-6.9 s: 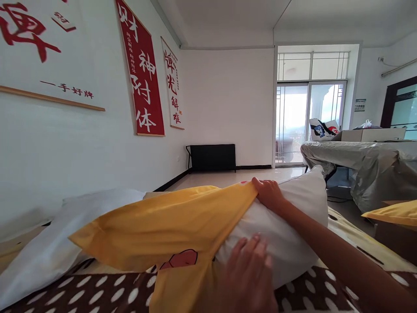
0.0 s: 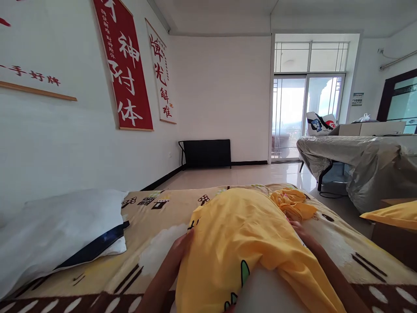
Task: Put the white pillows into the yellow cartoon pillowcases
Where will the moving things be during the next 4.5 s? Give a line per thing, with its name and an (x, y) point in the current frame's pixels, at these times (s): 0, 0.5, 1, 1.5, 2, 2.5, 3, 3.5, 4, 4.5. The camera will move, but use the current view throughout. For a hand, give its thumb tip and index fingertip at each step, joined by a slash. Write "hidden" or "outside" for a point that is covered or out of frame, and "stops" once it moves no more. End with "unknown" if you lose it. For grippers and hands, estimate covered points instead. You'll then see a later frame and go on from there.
white pillow: (264, 291) (258, 303) (258, 303) (258, 303) (256, 304) (257, 301) (259, 297) stops
yellow cartoon pillowcase: (238, 239) (230, 245) (231, 247) (236, 245) (236, 241) (233, 239) (233, 236) stops
left hand: (198, 230)/(200, 237) (167, 233)/(165, 237) (156, 277)/(136, 291) (207, 244)/(208, 234) (196, 238)/(195, 244) (188, 270)/(196, 266) (219, 246)/(219, 254) (205, 240)/(203, 251) unknown
right hand: (281, 220)/(283, 230) (283, 222)/(289, 231) (284, 229)/(285, 232) (269, 228)/(271, 234) (275, 219)/(274, 225) (290, 247)/(287, 253) (257, 239)/(248, 229) (258, 237)/(249, 233) (296, 267)/(283, 259) (300, 288)/(275, 259)

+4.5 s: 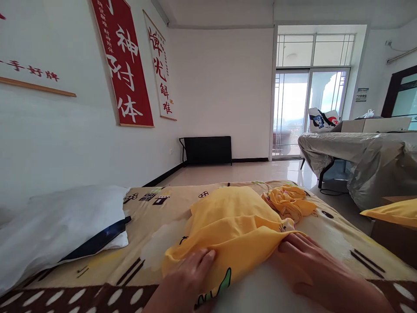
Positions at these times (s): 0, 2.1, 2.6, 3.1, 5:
yellow cartoon pillowcase: (233, 230) (229, 224) (230, 220) (231, 216) (228, 219)
right hand: (298, 283)/(273, 255) (304, 254)/(293, 254) (309, 224)/(305, 220) (308, 204)/(307, 205) (307, 205)/(305, 205)

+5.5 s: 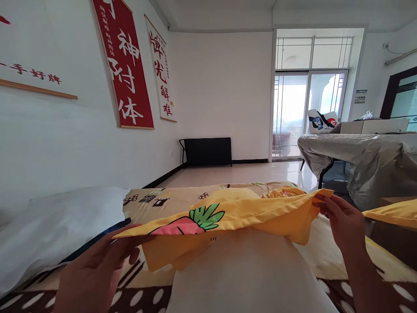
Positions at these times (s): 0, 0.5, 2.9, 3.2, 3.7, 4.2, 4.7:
white pillow: (244, 271) (244, 271) (237, 230) (248, 250) (246, 252) (239, 249) (238, 249)
yellow cartoon pillowcase: (228, 217) (229, 211) (225, 197) stops
right hand: (324, 198)/(324, 194) (306, 202)/(312, 185) (335, 199)/(320, 198) (294, 218)/(293, 228) (281, 239)/(279, 249) (248, 254)/(255, 268) (246, 265)/(254, 278)

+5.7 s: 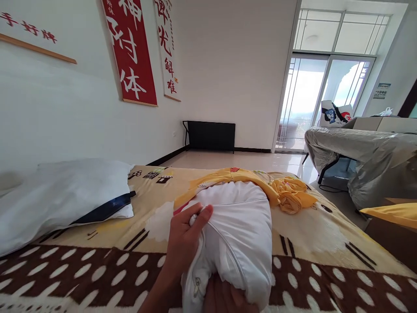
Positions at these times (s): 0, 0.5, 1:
left hand: (210, 208)/(198, 228) (206, 207)/(194, 232) (226, 230)/(206, 253)

